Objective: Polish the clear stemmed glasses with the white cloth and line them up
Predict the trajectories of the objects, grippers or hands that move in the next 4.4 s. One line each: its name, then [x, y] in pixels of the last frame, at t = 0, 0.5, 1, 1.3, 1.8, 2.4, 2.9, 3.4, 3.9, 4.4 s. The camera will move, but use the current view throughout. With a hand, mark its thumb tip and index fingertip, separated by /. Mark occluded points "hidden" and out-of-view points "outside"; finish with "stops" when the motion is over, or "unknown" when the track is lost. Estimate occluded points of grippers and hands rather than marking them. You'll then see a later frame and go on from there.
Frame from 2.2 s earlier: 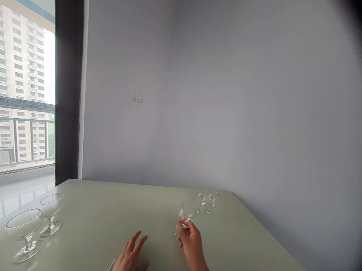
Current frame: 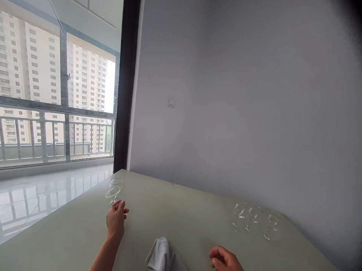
clear stemmed glass: [114, 199] [147, 202] [160, 205] [172, 214] [175, 223] [177, 224] [176, 224] [177, 228] [179, 227] [183, 231]
white cloth: [163, 255] [172, 248] [183, 240] [202, 221] [186, 230] [185, 234] [179, 237] [181, 242] [179, 244] [194, 249]
left hand: [125, 201]/[123, 202] [153, 205]/[154, 205] [160, 212]/[162, 213] [167, 219]/[169, 222] [171, 224]/[172, 230] [172, 228]/[172, 230] [171, 227]/[172, 230] [170, 229]/[174, 229] [171, 227]/[173, 225] [177, 237]/[176, 236]

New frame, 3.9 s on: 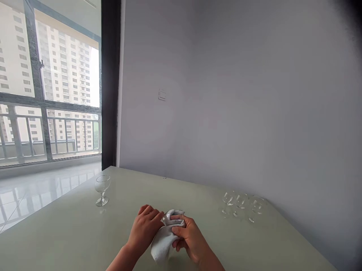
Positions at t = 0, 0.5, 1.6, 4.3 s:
clear stemmed glass: [169, 220] [173, 223] [171, 219] [192, 256]
white cloth: [166, 237] [180, 238] [174, 236] [207, 246]
left hand: [162, 220]/[164, 218] [168, 230]/[167, 229] [162, 218]/[165, 219] [181, 262]/outside
right hand: [171, 228]/[168, 219] [185, 240]/[174, 232] [173, 233]/[170, 218] [200, 264]/[194, 256]

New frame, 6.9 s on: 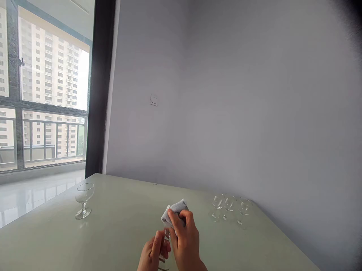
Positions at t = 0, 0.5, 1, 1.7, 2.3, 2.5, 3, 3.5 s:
clear stemmed glass: [169, 230] [158, 213] [161, 217] [152, 216] [144, 214] [144, 212] [144, 208] [175, 222]
white cloth: [175, 214] [156, 230] [169, 253] [159, 248] [150, 242] [151, 243] [150, 252] [157, 253]
left hand: [161, 230]/[169, 247] [145, 219]/[159, 218] [160, 227]/[164, 229] [156, 218]/[161, 224] [148, 216]/[152, 228] [149, 214]/[151, 223] [150, 215]/[153, 221] [168, 236]/[169, 228]
right hand: [176, 224]/[170, 210] [157, 242]/[150, 228] [166, 249]/[160, 246] [160, 242]/[161, 244] [152, 257]/[146, 246] [153, 259]/[145, 252] [158, 249]/[154, 250] [173, 235]/[171, 236]

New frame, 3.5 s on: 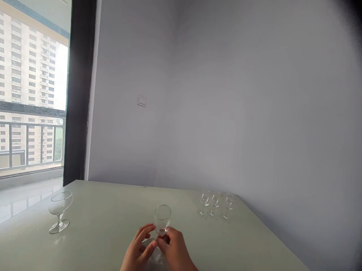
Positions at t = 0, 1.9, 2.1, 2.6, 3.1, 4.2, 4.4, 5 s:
clear stemmed glass: [162, 224] [241, 213] stops
clear stemmed glass: [60, 211] [60, 211] [60, 211] [61, 207] [131, 208] [142, 225] [143, 223] [136, 222]
white cloth: [154, 257] [154, 257] [154, 257] [152, 258] [152, 259] [163, 223] [146, 252] [164, 245]
left hand: [155, 239]/[157, 230] [124, 224]/[122, 221] [92, 216]/[86, 216] [72, 208]/[70, 208] [133, 214]/[132, 216] [140, 233]/[140, 238] [141, 234]/[142, 237] [144, 225]/[147, 227]
right hand: [161, 238]/[159, 239] outside/[145, 256] unknown

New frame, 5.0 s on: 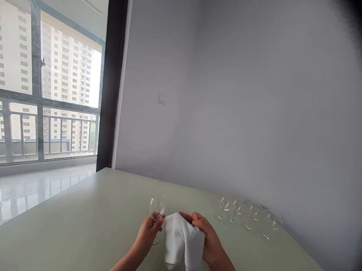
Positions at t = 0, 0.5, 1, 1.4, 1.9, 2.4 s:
clear stemmed glass: [157, 213] [158, 214] [167, 217] [164, 220] [169, 232] [171, 228]
white cloth: [183, 241] [184, 246] [182, 249] [174, 226] [176, 239] [173, 243]
left hand: [163, 218]/[164, 219] [167, 220]/[162, 226] [169, 227]/[167, 231] [160, 221]/[159, 230] [160, 236]/[163, 240] [164, 228]/[168, 220]
right hand: [193, 223]/[200, 230] [206, 226]/[204, 233] [180, 234]/[180, 236] [175, 245]/[167, 221] [171, 255]/[171, 256] [173, 244]/[168, 228]

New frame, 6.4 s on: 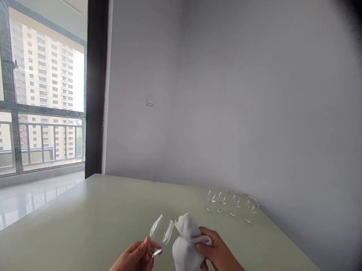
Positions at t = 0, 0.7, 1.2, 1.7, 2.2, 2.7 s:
clear stemmed glass: [160, 235] [163, 214] [169, 222] [164, 220] [158, 215] [158, 231]
white cloth: [188, 242] [173, 209] [171, 213] [159, 221] [168, 222] [165, 211]
left hand: [150, 231]/[159, 242] [163, 222]/[169, 224] [163, 230]/[171, 242] [161, 225]/[165, 239] [159, 219]/[159, 233] [152, 221]/[158, 241]
right hand: [193, 247]/[186, 240] [171, 216]/[168, 210] [181, 203]/[173, 197] [174, 211]/[166, 230] [171, 215]/[169, 216] [163, 223]/[158, 213]

